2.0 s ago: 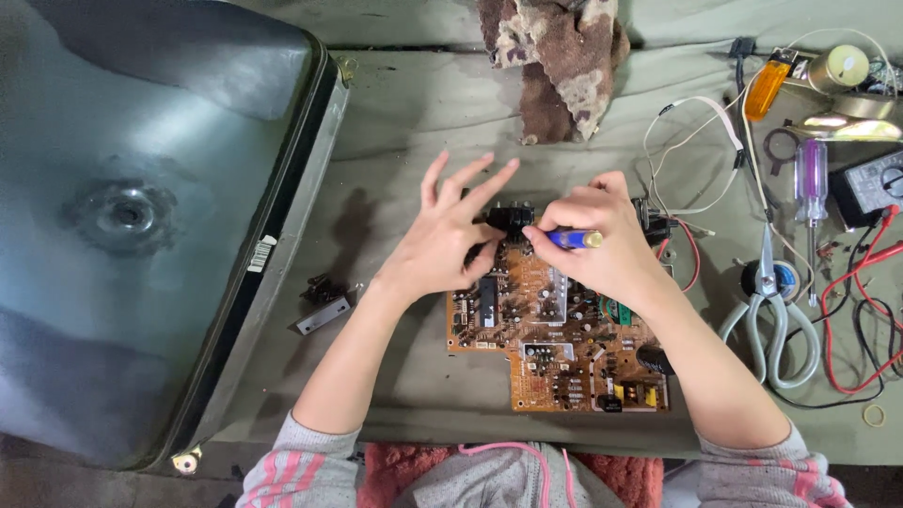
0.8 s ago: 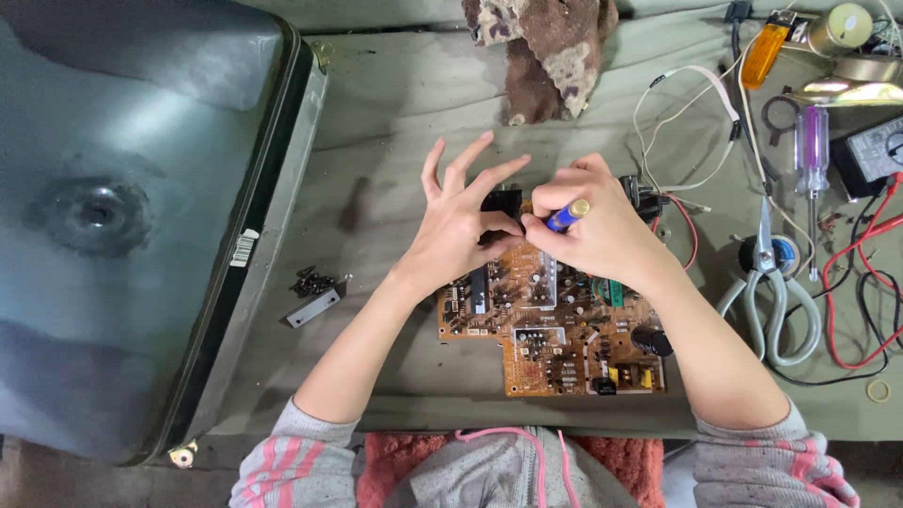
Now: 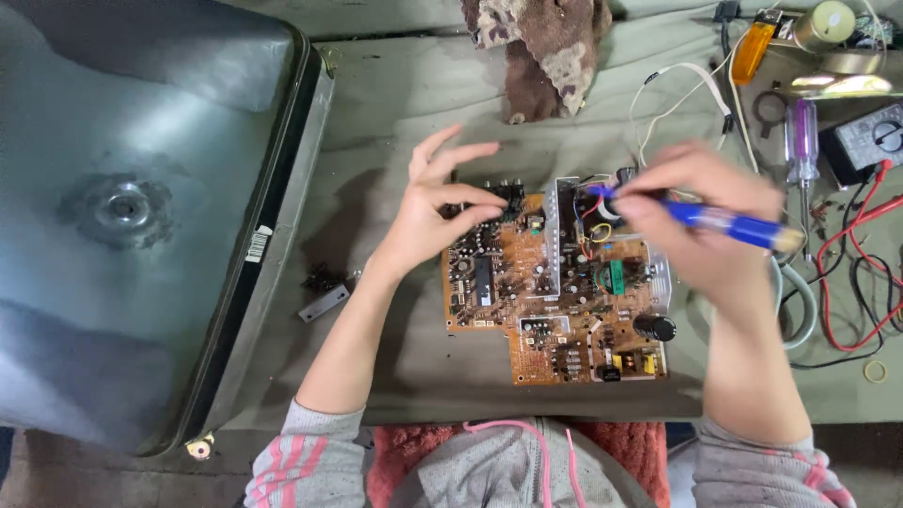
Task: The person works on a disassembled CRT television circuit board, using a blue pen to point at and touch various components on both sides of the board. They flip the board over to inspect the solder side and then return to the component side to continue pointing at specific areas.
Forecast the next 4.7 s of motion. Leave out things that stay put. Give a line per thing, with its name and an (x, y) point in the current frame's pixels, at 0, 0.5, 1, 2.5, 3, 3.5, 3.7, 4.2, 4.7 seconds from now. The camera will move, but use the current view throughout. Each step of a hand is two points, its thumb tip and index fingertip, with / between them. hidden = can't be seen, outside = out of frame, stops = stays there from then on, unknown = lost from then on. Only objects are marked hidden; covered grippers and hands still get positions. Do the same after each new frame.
blue pen: (697, 216) (684, 237) (665, 229) stops
left hand: (499, 210)/(501, 207) (480, 198)/(482, 195) (456, 187)/(459, 174) (457, 199)/(463, 180) (479, 226)/(486, 218) (482, 234)/(489, 228) (482, 239)/(489, 232) (472, 254)/(477, 248) (469, 249)/(474, 244)
right hand: (615, 200)/(623, 197) (707, 236)/(687, 214) (548, 240)/(536, 236) (494, 227)/(492, 223) (519, 239)/(515, 228) (515, 235)/(522, 236) (515, 237)/(517, 236) (491, 252)/(498, 251) (488, 254)/(494, 250)

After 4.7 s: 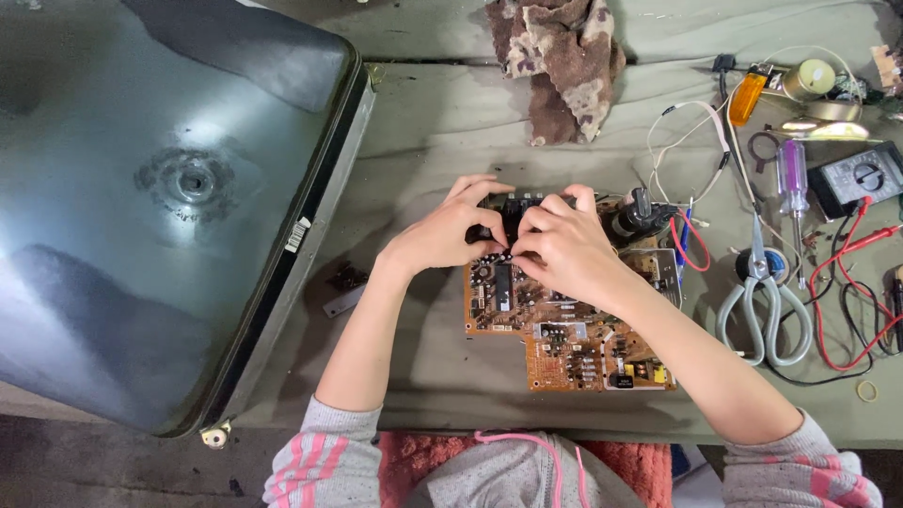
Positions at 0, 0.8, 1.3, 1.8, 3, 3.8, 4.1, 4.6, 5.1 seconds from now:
left hand: (501, 251)/(507, 246) (507, 262)/(499, 248) (503, 265)/(496, 249) (501, 264)/(496, 248) (504, 260)/(497, 246) (555, 276)/(555, 269) (568, 287)/(567, 271) (567, 279)/(573, 273) (573, 270)/(576, 267)
right hand: (518, 258)/(524, 254) (516, 252)/(523, 251) (515, 250)/(524, 251) (524, 256)/(527, 253) (519, 252)/(522, 252) (671, 318)/(664, 296) (673, 328)/(676, 306) (705, 329)/(692, 308) (703, 332)/(688, 311)

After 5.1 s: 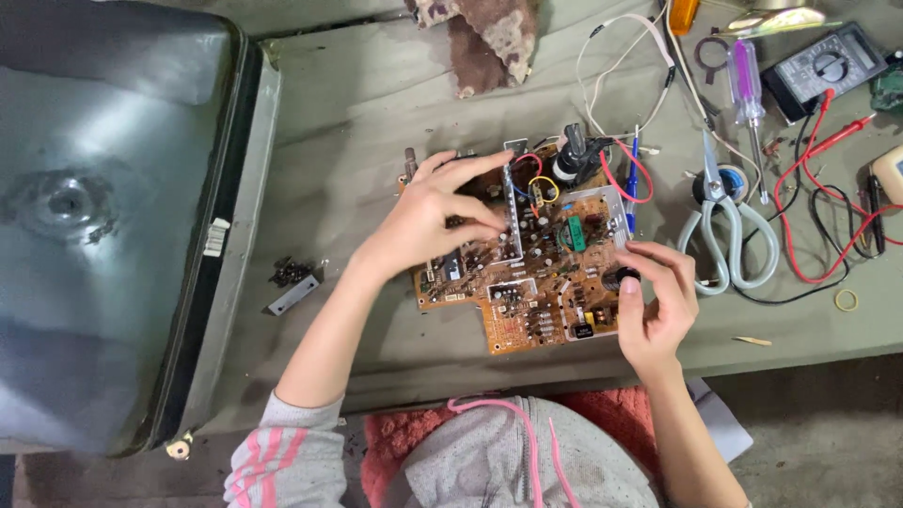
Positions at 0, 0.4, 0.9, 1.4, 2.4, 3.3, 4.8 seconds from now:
left hand: (496, 234)/(497, 230) (393, 269)/(398, 257) (406, 298)/(411, 285) (399, 305)/(401, 303) (416, 321)/(410, 304) (415, 297)/(415, 305) (425, 295)/(423, 308)
right hand: (630, 278)/(617, 257) (567, 310)/(569, 283) (425, 347)/(419, 323) (430, 338)/(423, 306) (446, 337)/(422, 319) (447, 336)/(430, 316) (451, 332)/(442, 318)

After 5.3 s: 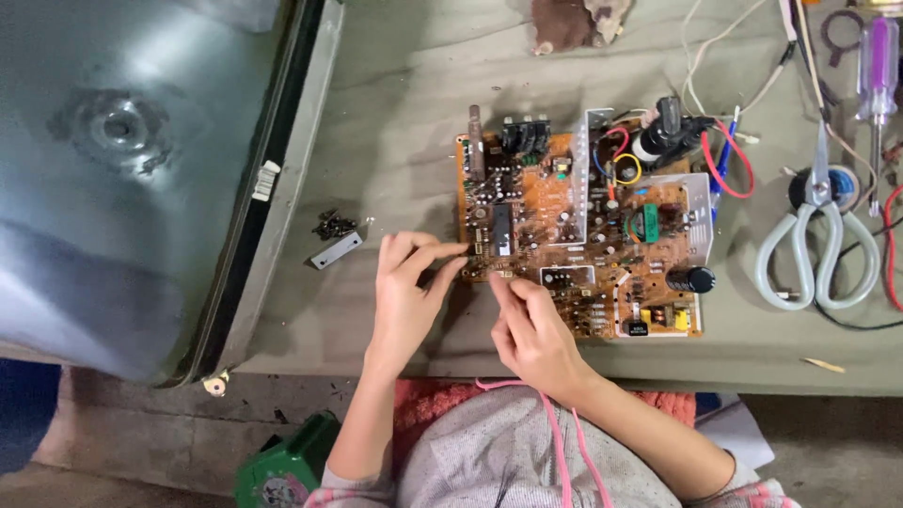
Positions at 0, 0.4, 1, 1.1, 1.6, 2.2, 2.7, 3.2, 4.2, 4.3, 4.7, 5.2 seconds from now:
left hand: (464, 256)/(465, 251) (458, 254)/(460, 246) (454, 255)/(459, 245) (453, 253)/(459, 242) (459, 256)/(465, 244) (530, 298)/(529, 266) (584, 270)/(578, 271) (615, 332)/(599, 262) (598, 349)/(600, 262) (600, 348)/(600, 261) (603, 356)/(604, 261) (600, 365)/(606, 261)
right hand: (510, 310)/(494, 279) (497, 310)/(478, 275) (494, 313)/(474, 279) (495, 320)/(476, 292) (616, 332)/(594, 312) (721, 300)/(751, 251) (720, 296)/(708, 277) (686, 266)/(706, 242) (665, 268)/(688, 242) (665, 268)/(689, 242) (666, 268)/(692, 247) (661, 263)/(692, 233)

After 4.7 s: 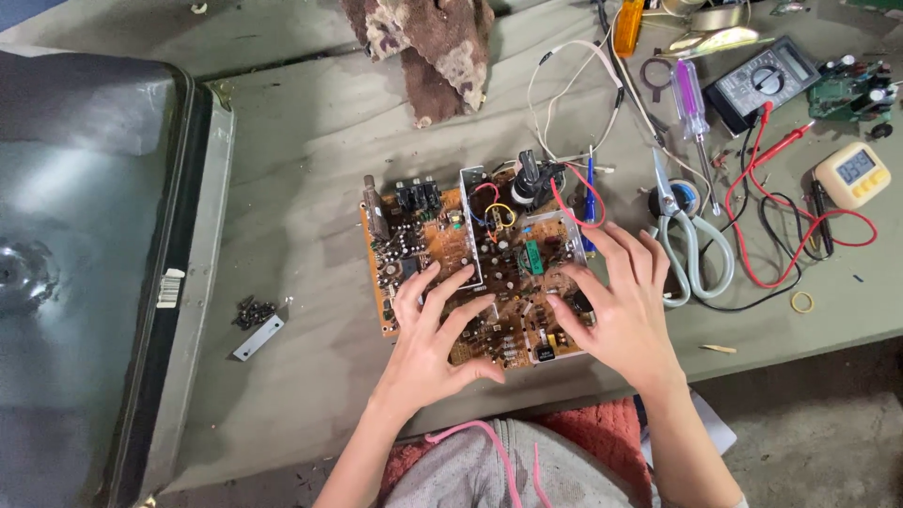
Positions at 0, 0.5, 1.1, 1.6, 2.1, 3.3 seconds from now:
right hand: (547, 295)/(565, 272) (541, 292)/(561, 261) (532, 284)/(556, 244) (543, 304)/(551, 267) (525, 328)/(524, 294) (570, 247)/(542, 245)

